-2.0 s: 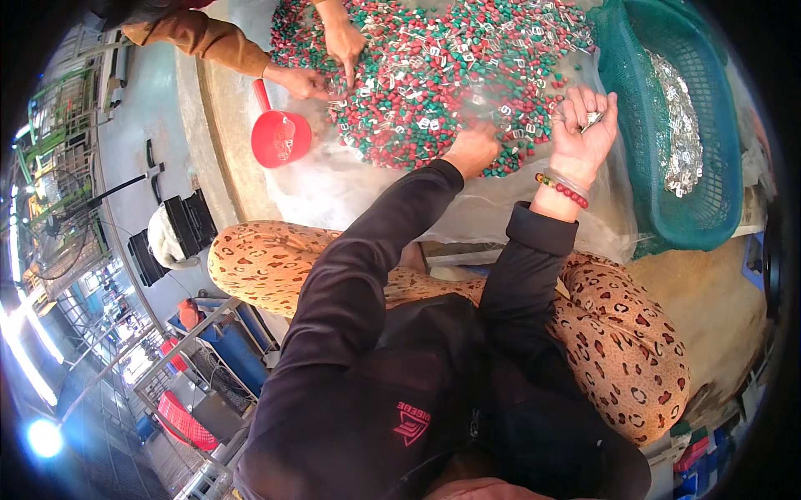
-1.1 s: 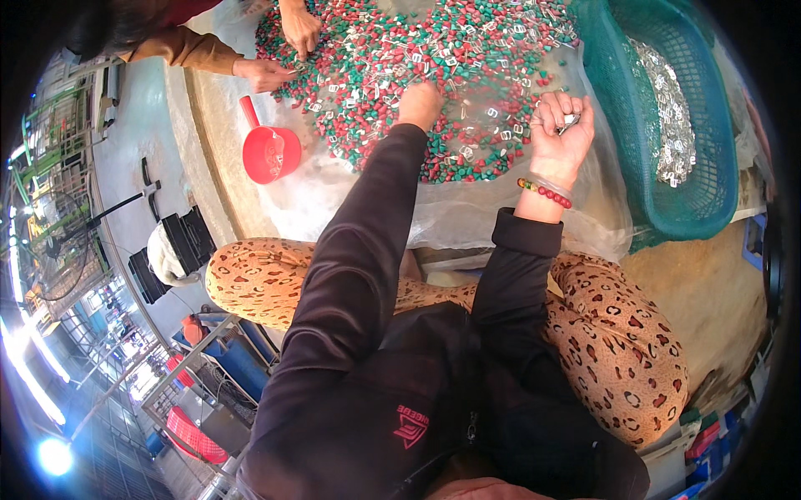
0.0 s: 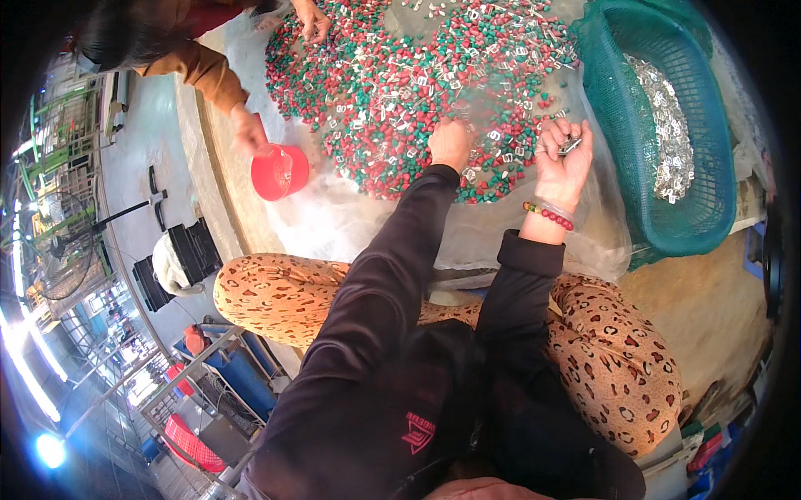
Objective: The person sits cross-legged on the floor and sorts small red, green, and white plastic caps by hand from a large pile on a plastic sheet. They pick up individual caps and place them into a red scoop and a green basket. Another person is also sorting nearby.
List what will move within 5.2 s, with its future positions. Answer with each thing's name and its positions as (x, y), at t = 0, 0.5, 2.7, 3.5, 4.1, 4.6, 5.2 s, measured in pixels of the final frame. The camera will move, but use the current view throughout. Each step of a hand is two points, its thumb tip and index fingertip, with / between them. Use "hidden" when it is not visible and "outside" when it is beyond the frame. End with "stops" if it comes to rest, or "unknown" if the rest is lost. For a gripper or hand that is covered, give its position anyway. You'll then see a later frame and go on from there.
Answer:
bunch of small silver metal buckles: (569, 146) (567, 148) (643, 77) hidden hidden hidden hidden
left hand: (473, 134)/(462, 133) (452, 142)/(447, 132) (338, 144)/(336, 143) (437, 184)/(431, 175) (422, 135)/(423, 133) (434, 169)/(431, 162) (446, 129)/(450, 136)
right hand: (587, 122)/(576, 135) (585, 127)/(575, 140) (652, 51)/(644, 41) (451, 173)/(454, 160) (511, 161)/(518, 152) (517, 165)/(518, 155) (475, 173)/(484, 164)

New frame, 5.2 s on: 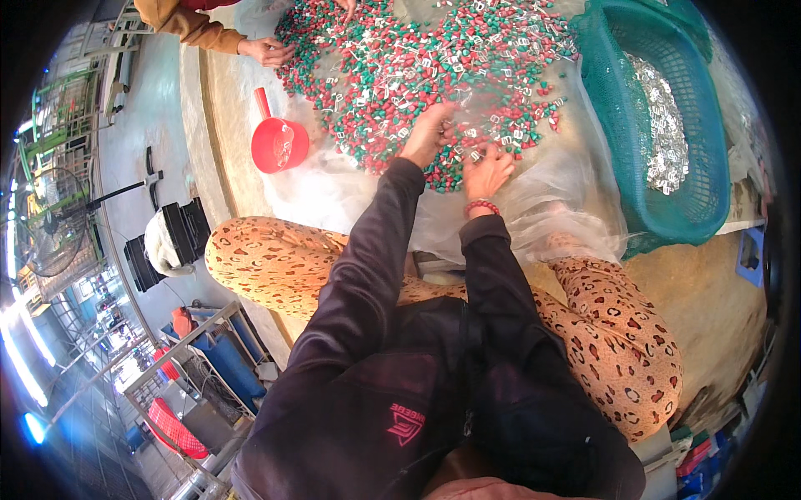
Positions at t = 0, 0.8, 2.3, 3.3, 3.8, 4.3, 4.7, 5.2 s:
bunch of small silver metal buckles: (477, 155) (489, 126) (511, 123) (534, 113) hidden hidden hidden hidden
left hand: (447, 109)/(451, 116) (421, 110)/(421, 114) (454, 97)/(455, 102) (434, 70)/(462, 81) (453, 123)/(458, 114) (457, 130)/(456, 126) (456, 142)/(459, 131) (480, 126)/(481, 125)
right hand: (474, 156)/(483, 148) (502, 118)/(494, 119) (529, 107)/(522, 94) (576, 109)/(539, 75) (593, 135)/(578, 141) (592, 135)/(579, 143) (602, 141)/(590, 145) (630, 157)/(618, 157)

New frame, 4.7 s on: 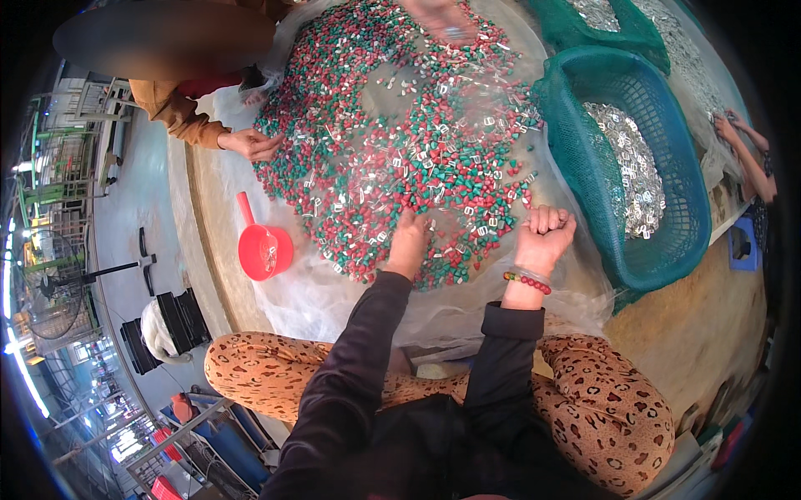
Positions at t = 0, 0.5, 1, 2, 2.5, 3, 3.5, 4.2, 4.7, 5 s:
bunch of small silver metal buckles: hidden hidden hidden (424, 228) (312, 255) hidden hidden hidden hidden hidden
left hand: (434, 237)/(435, 225) (454, 221)/(455, 219) (477, 233)/(479, 227) (416, 227)/(416, 212) (289, 241)/(291, 231) (294, 238)/(290, 241) (332, 258)/(324, 253) (339, 247)/(330, 251) (327, 246)/(323, 250) (297, 250)/(301, 249)
right hand: (573, 211)/(562, 220) (602, 220)/(589, 226) (603, 209)/(598, 228) (430, 196)/(414, 195) (320, 233)/(314, 224) (477, 162)/(469, 154) (494, 167)/(487, 159) (499, 170)/(493, 164) (503, 171)/(496, 167) (504, 172)/(498, 168)

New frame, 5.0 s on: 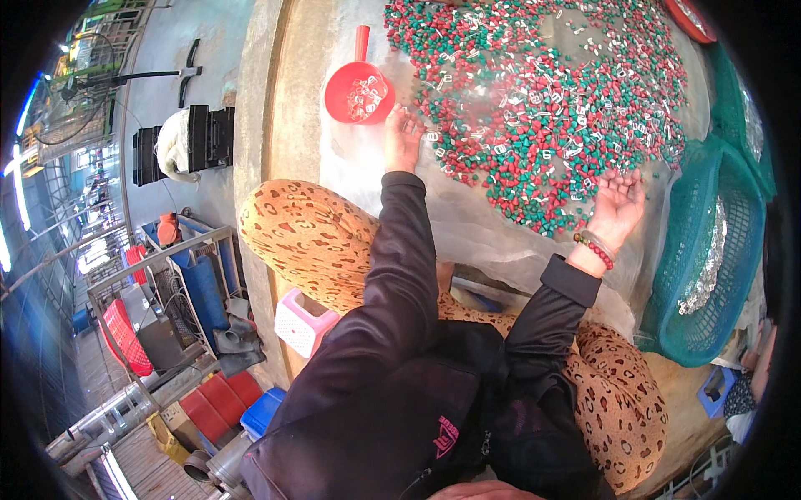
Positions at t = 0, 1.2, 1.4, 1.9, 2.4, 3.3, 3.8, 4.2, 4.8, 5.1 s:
bunch of small silver metal buckles: hidden hidden hidden hidden (466, 141) (482, 147) (476, 112) (455, 122) (430, 135) (434, 124)
left hand: (400, 111)/(402, 112) (462, 154)/(452, 153) (460, 144)/(455, 146) (460, 143)/(459, 143) (462, 124)/(471, 130) (493, 134)/(493, 135) (472, 107)/(481, 104) (441, 138)/(427, 135) (450, 153)/(439, 150) (432, 115)/(435, 113)

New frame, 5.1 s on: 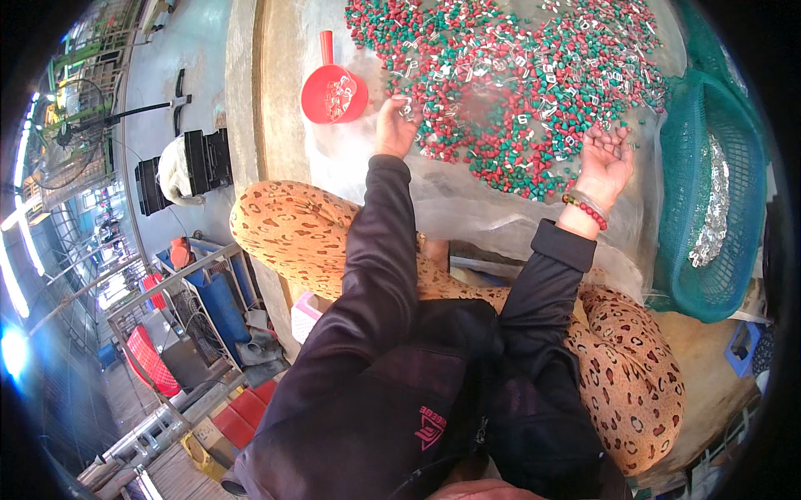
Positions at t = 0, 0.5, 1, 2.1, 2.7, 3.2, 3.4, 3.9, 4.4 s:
bunch of small silver metal buckles: (405, 110) (408, 107) (410, 103) (408, 94) (403, 90) (399, 87) (402, 84) (409, 77) (402, 84)
left hand: (402, 101)/(405, 100) (432, 111)/(425, 114) (403, 91)/(415, 89) (406, 83)/(413, 83) (440, 95)/(432, 93) (397, 75)/(400, 68) (421, 83)/(414, 82) (414, 62)/(420, 61) (405, 69)/(408, 68)

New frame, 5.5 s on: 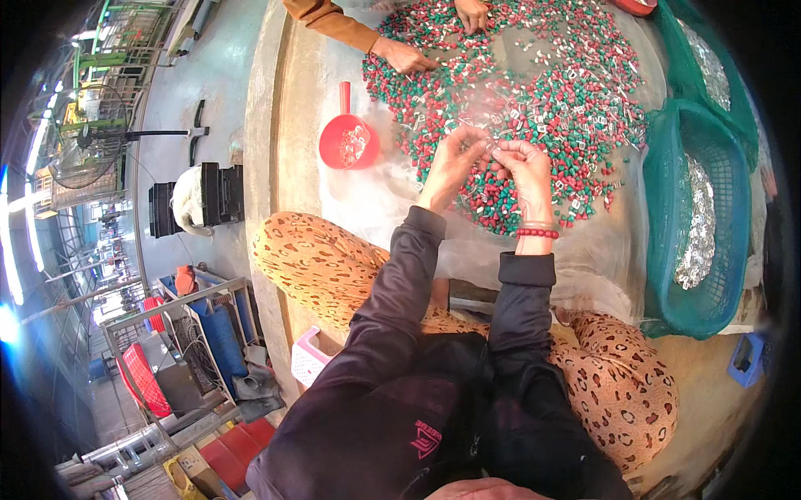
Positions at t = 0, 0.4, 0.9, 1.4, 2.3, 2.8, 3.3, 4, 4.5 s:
bunch of small silver metal buckles: hidden hidden (475, 161) (475, 169) hidden hidden (433, 152) hidden hidden
left hand: (486, 144)/(488, 140) (493, 166)/(495, 162) (499, 167)/(496, 164) (495, 172)/(494, 170) (494, 156)/(488, 148) (487, 168)/(495, 171) (413, 135)/(424, 130) (478, 189)/(475, 180) (491, 197)/(488, 187)
right hand: (496, 148)/(496, 143) (502, 175)/(501, 174) (509, 165)/(506, 159) (509, 181)/(505, 173) (512, 151)/(508, 159) (516, 144)/(509, 150) (484, 143)/(481, 128) (583, 145)/(584, 134) (589, 146)/(590, 137)

